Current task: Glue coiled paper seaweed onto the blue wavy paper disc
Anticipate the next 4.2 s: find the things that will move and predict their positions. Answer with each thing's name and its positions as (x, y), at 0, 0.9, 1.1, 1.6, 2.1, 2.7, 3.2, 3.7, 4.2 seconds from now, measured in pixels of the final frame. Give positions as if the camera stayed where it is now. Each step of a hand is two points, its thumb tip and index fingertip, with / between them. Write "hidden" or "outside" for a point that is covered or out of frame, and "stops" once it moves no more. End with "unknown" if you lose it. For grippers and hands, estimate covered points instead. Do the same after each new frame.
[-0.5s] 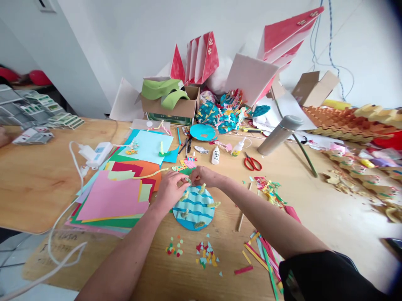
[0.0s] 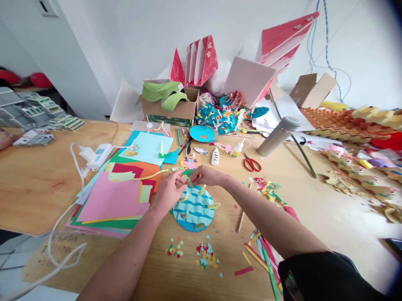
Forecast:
left hand: (183, 185)/(184, 171) (189, 183)/(187, 185) (190, 184)/(187, 187) (191, 188)/(190, 189) (191, 187)/(190, 189) (191, 187)/(189, 190) (191, 186)/(190, 189) (192, 186)/(190, 190) (191, 187)/(191, 186)
right hand: (195, 185)/(192, 185) (186, 179)/(189, 179) (185, 180)/(188, 180) (192, 177)/(190, 181) (194, 175)/(194, 178) (191, 177)/(194, 179) (194, 176)/(196, 182) (195, 177)/(197, 181) (193, 170)/(198, 180)

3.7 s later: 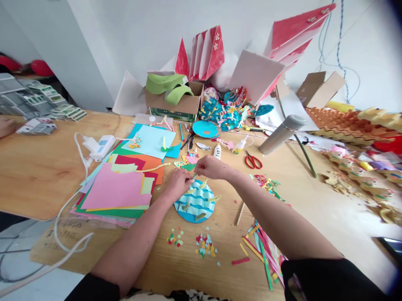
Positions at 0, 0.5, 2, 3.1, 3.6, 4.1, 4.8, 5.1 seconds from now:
left hand: (193, 180)/(191, 184) (192, 181)/(192, 180) (178, 178)/(182, 168) (172, 199)/(181, 195) stops
right hand: (197, 171)/(199, 176) (196, 165)/(200, 174) (259, 211)/(251, 207) (194, 196)/(185, 187) (190, 194)/(184, 190) (187, 193)/(183, 191) stops

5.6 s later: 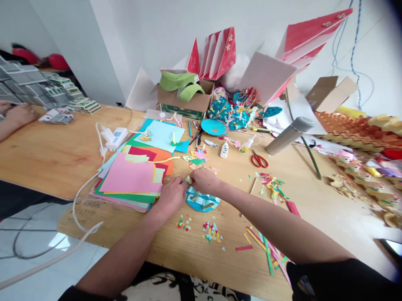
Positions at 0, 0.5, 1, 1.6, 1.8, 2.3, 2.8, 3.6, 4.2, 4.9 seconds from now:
yellow coiled paper seaweed: (191, 181) (190, 181) (192, 182) (191, 178) (191, 178) (191, 176) (189, 178) (191, 177) (209, 174) (209, 174)
left hand: (183, 189)/(187, 188) (183, 189)/(186, 189) (188, 188)/(189, 182) (189, 182)/(191, 180) (192, 181)/(191, 180) (192, 178)/(190, 181) (190, 177)/(187, 180) (187, 181)/(189, 168) (180, 183)/(184, 168) (183, 190)/(190, 175)
right hand: (195, 183)/(193, 182) (193, 183)/(192, 181) (195, 185)/(195, 183) (195, 182)/(194, 181) (195, 182)/(193, 182) (194, 181)/(194, 183) (194, 183)/(193, 184) (202, 176)/(194, 172) (253, 181)/(246, 176) (227, 207)/(225, 196)

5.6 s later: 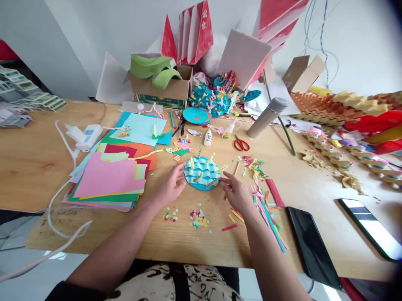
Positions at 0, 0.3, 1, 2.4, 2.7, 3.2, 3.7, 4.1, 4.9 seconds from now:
left hand: (185, 182)/(187, 164) (183, 181)/(184, 163) (176, 180)/(178, 165) (181, 227)/(183, 203) (177, 210)/(181, 195) (177, 175)/(181, 166) (175, 177)/(181, 170) (176, 177)/(181, 171) (177, 180)/(183, 175)
right hand: (222, 182)/(221, 173) (234, 187)/(231, 177) (236, 251)/(240, 227) (197, 229)/(196, 208) (202, 215)/(196, 212) (201, 148)/(200, 149) (184, 146)/(187, 143) (182, 147)/(187, 142) (186, 151)/(188, 146)

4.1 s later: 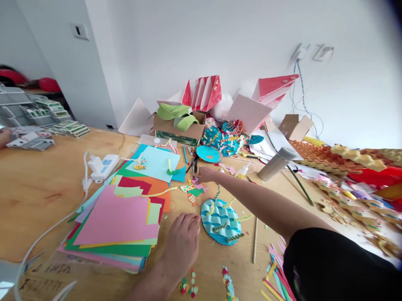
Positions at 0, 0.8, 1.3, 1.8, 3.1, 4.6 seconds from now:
pink and yellow paper fish cutouts: (197, 184) (197, 184) (194, 185) (190, 190) (291, 285) outside
green-tailed patterned paper fish: (188, 189) (188, 189) (188, 189) (181, 202) (183, 204) (186, 204)
left hand: (196, 226)/(202, 218) (196, 229)/(203, 223) (197, 229)/(197, 215) (199, 230)/(194, 213) (198, 230)/(198, 212) (219, 249)/(207, 227)
right hand: (196, 185)/(200, 180) (199, 190)/(202, 185) (193, 195)/(197, 187) (191, 200)/(194, 192) (293, 300)/(286, 280) outside

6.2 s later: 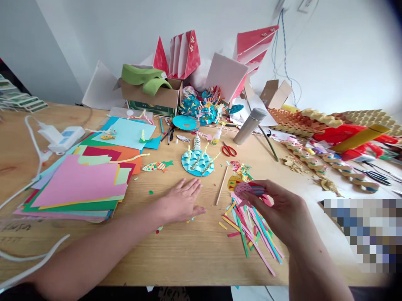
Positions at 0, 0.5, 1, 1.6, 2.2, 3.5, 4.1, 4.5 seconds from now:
pink and yellow paper fish cutouts: (246, 190) (258, 196) (223, 196) (201, 182) (192, 182) (188, 191) (188, 187) (180, 182)
left hand: (208, 209)/(203, 187) (235, 214)/(219, 192) (191, 213)/(191, 196) (183, 206)/(185, 195) (173, 194)/(171, 197) (180, 197)/(187, 188) (179, 186)/(181, 189) (170, 177)/(173, 178)
right hand: (242, 193)/(242, 188) (255, 201)/(254, 194) (223, 198)/(222, 195) (205, 182)/(203, 183) (199, 183)/(199, 186) (192, 192)/(191, 196) (196, 180)/(194, 186) (204, 188)/(201, 189)

